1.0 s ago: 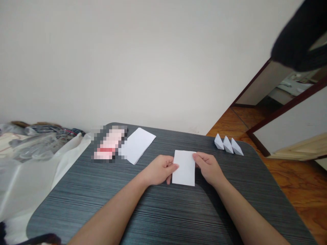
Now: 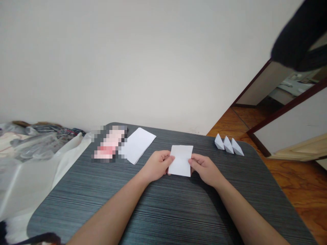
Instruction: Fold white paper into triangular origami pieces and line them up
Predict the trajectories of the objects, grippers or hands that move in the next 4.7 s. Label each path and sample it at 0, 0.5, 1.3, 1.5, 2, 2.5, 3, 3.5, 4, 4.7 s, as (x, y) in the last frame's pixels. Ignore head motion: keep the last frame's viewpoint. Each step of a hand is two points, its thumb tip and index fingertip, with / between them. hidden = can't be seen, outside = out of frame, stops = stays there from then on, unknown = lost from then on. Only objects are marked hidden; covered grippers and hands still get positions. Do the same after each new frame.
white folded paper sheet: (181, 161) (181, 165) (179, 161) (179, 160) (180, 161) (180, 163) (180, 163) (180, 164) (180, 164) (177, 170)
left hand: (175, 157)/(174, 166) (172, 155)/(176, 156) (175, 155)/(174, 153) (174, 155)/(174, 153) (177, 158)/(176, 152) (177, 160)/(177, 163) (177, 161)/(177, 164) (178, 162)/(177, 164) (178, 161)/(177, 164) (180, 163)/(181, 165)
right hand: (188, 161)/(184, 164) (191, 163)/(183, 160) (187, 161)/(182, 160) (187, 161)/(182, 159) (187, 161)/(182, 160) (188, 161)/(185, 163) (188, 160)/(187, 166) (189, 159)/(187, 166) (189, 159)/(188, 165) (185, 164)/(185, 172)

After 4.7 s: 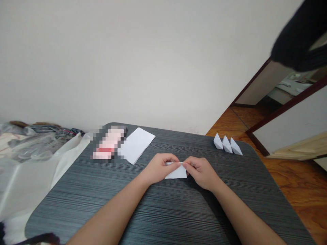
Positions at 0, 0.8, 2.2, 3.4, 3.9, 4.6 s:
white folded paper sheet: (177, 170) (178, 169) (179, 167) (178, 163) (179, 161) (177, 162)
left hand: (180, 163)/(181, 166) (176, 160)/(176, 167) (173, 157)/(173, 164) (174, 157)/(173, 164) (175, 159)/(175, 167) (174, 157)/(175, 160)
right hand: (184, 164)/(185, 172) (185, 163)/(186, 171) (187, 160)/(186, 166) (184, 162)/(182, 165) (185, 160)/(185, 164) (187, 161)/(182, 161)

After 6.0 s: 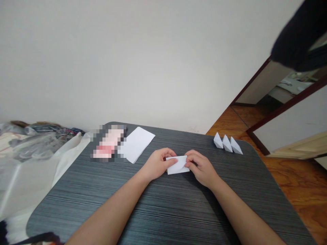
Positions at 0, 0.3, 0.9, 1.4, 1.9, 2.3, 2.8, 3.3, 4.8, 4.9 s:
left hand: (177, 160)/(177, 158) (178, 161)/(179, 165) (182, 168)/(181, 165) (178, 160)/(180, 164) (181, 164)/(182, 165) (178, 163)/(180, 164) stops

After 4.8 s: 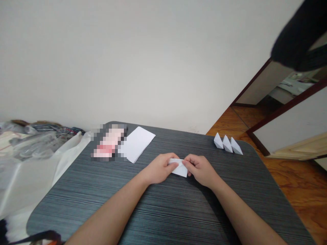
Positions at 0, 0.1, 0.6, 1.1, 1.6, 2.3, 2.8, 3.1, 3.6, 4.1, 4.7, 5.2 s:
white folded paper sheet: (178, 167) (178, 167) (178, 167) (178, 167) (180, 164) (178, 163) (177, 167) (177, 167) (178, 168) (179, 163) (177, 159) (180, 159)
left hand: (177, 164)/(180, 164) (177, 164)/(180, 164) (179, 166)/(180, 165) (179, 166)/(180, 161) (177, 165)/(179, 160) (176, 163)/(178, 159) (177, 160)/(177, 164) (177, 160)/(177, 165) (180, 166)/(179, 162) (179, 165)/(178, 157) (176, 158)/(175, 146) (177, 157)/(182, 158)
right hand: (184, 162)/(186, 169) (184, 162)/(186, 169) (183, 163)/(185, 169) (183, 163)/(185, 170) (185, 161)/(187, 167) (188, 159)/(190, 167) (187, 163)/(189, 171) (187, 163)/(189, 171) (183, 165)/(186, 171) (187, 161)/(189, 168) (191, 158)/(184, 152) (190, 160)/(186, 161)

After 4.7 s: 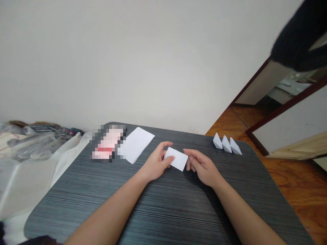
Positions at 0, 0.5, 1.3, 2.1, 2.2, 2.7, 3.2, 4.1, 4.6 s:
left hand: (175, 157)/(174, 146) (176, 157)/(181, 158) (176, 161)/(177, 165) (177, 163)/(179, 161) (177, 163)/(179, 161) (174, 163)/(177, 161) stops
right hand: (191, 158)/(183, 152) (189, 159)/(185, 161) (187, 161)/(180, 158) (187, 162)/(182, 156) (187, 161)/(181, 158) (188, 164)/(180, 162) (188, 164)/(180, 160) (187, 160)/(184, 167) (187, 160)/(184, 168)

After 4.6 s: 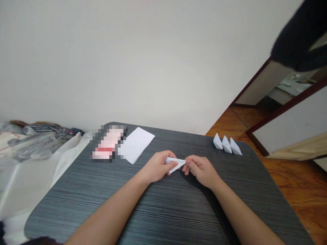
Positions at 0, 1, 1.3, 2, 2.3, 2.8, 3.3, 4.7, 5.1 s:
left hand: (177, 163)/(176, 162) (177, 164)/(177, 164) (179, 165)/(178, 165) (177, 161)/(178, 166) (176, 161)/(177, 167) (175, 158)/(175, 166) (174, 156)/(170, 168) (173, 155)/(172, 166) (175, 160)/(174, 168)

